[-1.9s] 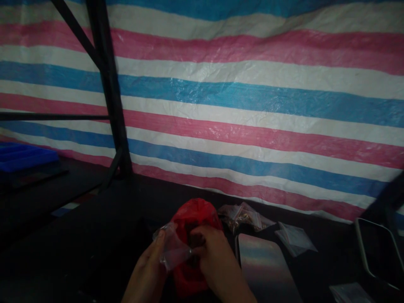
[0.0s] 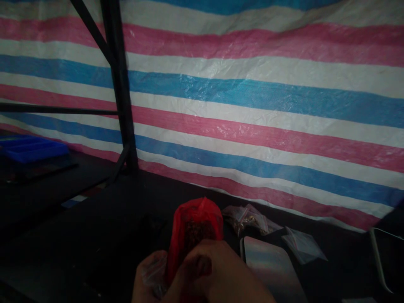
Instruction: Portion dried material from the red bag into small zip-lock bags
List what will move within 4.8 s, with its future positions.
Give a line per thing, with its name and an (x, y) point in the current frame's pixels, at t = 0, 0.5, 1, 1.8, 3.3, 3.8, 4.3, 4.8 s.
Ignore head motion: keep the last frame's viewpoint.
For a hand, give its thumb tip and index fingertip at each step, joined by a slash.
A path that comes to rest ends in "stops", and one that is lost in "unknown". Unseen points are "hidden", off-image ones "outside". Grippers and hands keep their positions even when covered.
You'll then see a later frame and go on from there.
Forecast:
small clear zip-lock bag: hidden hidden (157, 263) (165, 252) hidden (188, 260) (161, 252) (173, 248)
small clear plastic scoop cup: hidden (203, 251) (201, 251) (196, 234) (188, 254) (197, 254) (214, 237) (210, 237)
right hand: (205, 288)/(184, 267) (217, 260)/(199, 242) (218, 265)/(198, 245) (199, 244)/(192, 228) (192, 267)/(175, 250) (205, 265)/(179, 252) (222, 247)/(195, 229) (220, 251)/(203, 227)

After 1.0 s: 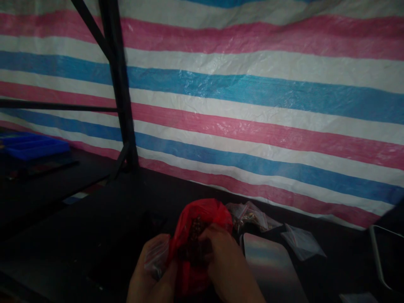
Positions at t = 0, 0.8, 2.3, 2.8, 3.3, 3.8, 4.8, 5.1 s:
small clear zip-lock bag: (157, 258) (165, 249) hidden (187, 256) (160, 248) (172, 245) (173, 240) (180, 247)
small clear plastic scoop cup: (201, 247) (195, 231) (187, 250) (196, 250) (213, 233) (209, 234) (198, 225) (192, 236)
left hand: (185, 249)/(171, 238) (182, 236)/(174, 230) unknown
right hand: (218, 261)/(197, 241) (199, 240)/(191, 224) (191, 263)/(174, 246) (204, 261)/(178, 248) (221, 244)/(195, 226) (220, 247)/(203, 224) (204, 236)/(196, 218) (201, 245)/(180, 233)

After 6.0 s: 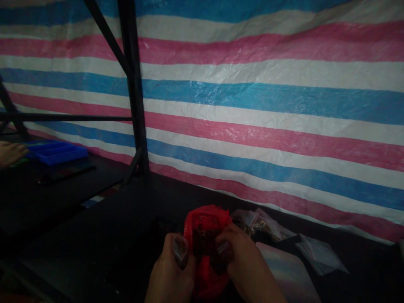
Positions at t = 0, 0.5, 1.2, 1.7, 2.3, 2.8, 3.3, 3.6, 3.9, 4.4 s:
small clear zip-lock bag: (180, 251) (180, 255) (170, 252) (184, 255) (183, 253) (184, 255) (182, 256) (179, 257) (177, 253) (172, 254)
small clear plastic scoop cup: (222, 246) (212, 252) (206, 249) (203, 239) (194, 242) (191, 248) (188, 250) (189, 249) (192, 243) (205, 234)
left hand: (189, 253)/(187, 248) (193, 255)/(190, 248) (190, 245)/(184, 245) (198, 246)/(197, 247) (195, 242)/(195, 241) (187, 252)/(191, 238) (183, 258)/(185, 234) (184, 253)/(187, 236) (186, 242)/(185, 238) (180, 241)/(175, 234)
right hand: (235, 265)/(213, 244) (225, 266)/(205, 248) (217, 260)/(205, 240) (212, 248)/(202, 227) (205, 253)/(183, 239) (200, 259)/(178, 244) (198, 264)/(173, 250) (200, 264)/(175, 247) (200, 258)/(181, 240) (212, 243)/(199, 227)

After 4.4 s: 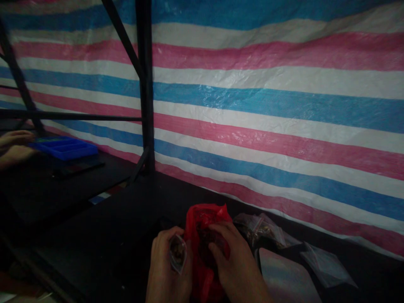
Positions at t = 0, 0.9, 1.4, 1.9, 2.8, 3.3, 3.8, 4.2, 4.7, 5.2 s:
small clear zip-lock bag: (177, 253) (209, 248) (217, 255) (215, 252) (216, 257) (217, 258) (215, 250) (215, 238) (217, 231) (273, 273)
small clear plastic scoop cup: (210, 236) hidden hidden hidden hidden hidden hidden hidden hidden (226, 234)
right hand: (216, 245)/(205, 229) (219, 235)/(210, 236) (227, 240)/(219, 243) (224, 231)/(219, 233) (219, 234)/(215, 238) (218, 237)/(215, 245) (212, 237)/(209, 235) (220, 223)/(214, 222) (222, 225)/(219, 219) (269, 256)/(266, 244)

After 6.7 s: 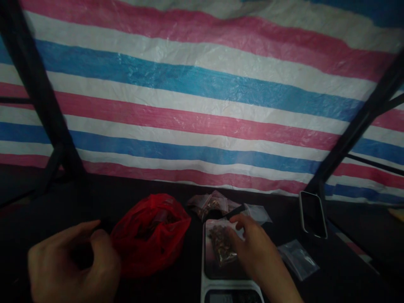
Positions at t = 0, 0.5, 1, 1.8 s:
small clear zip-lock bag: (224, 243) (192, 229) (176, 229) (166, 224)
right hand: (231, 226)/(228, 224) (195, 233)/(196, 210) (190, 231)/(174, 225) (170, 229)/(168, 239)

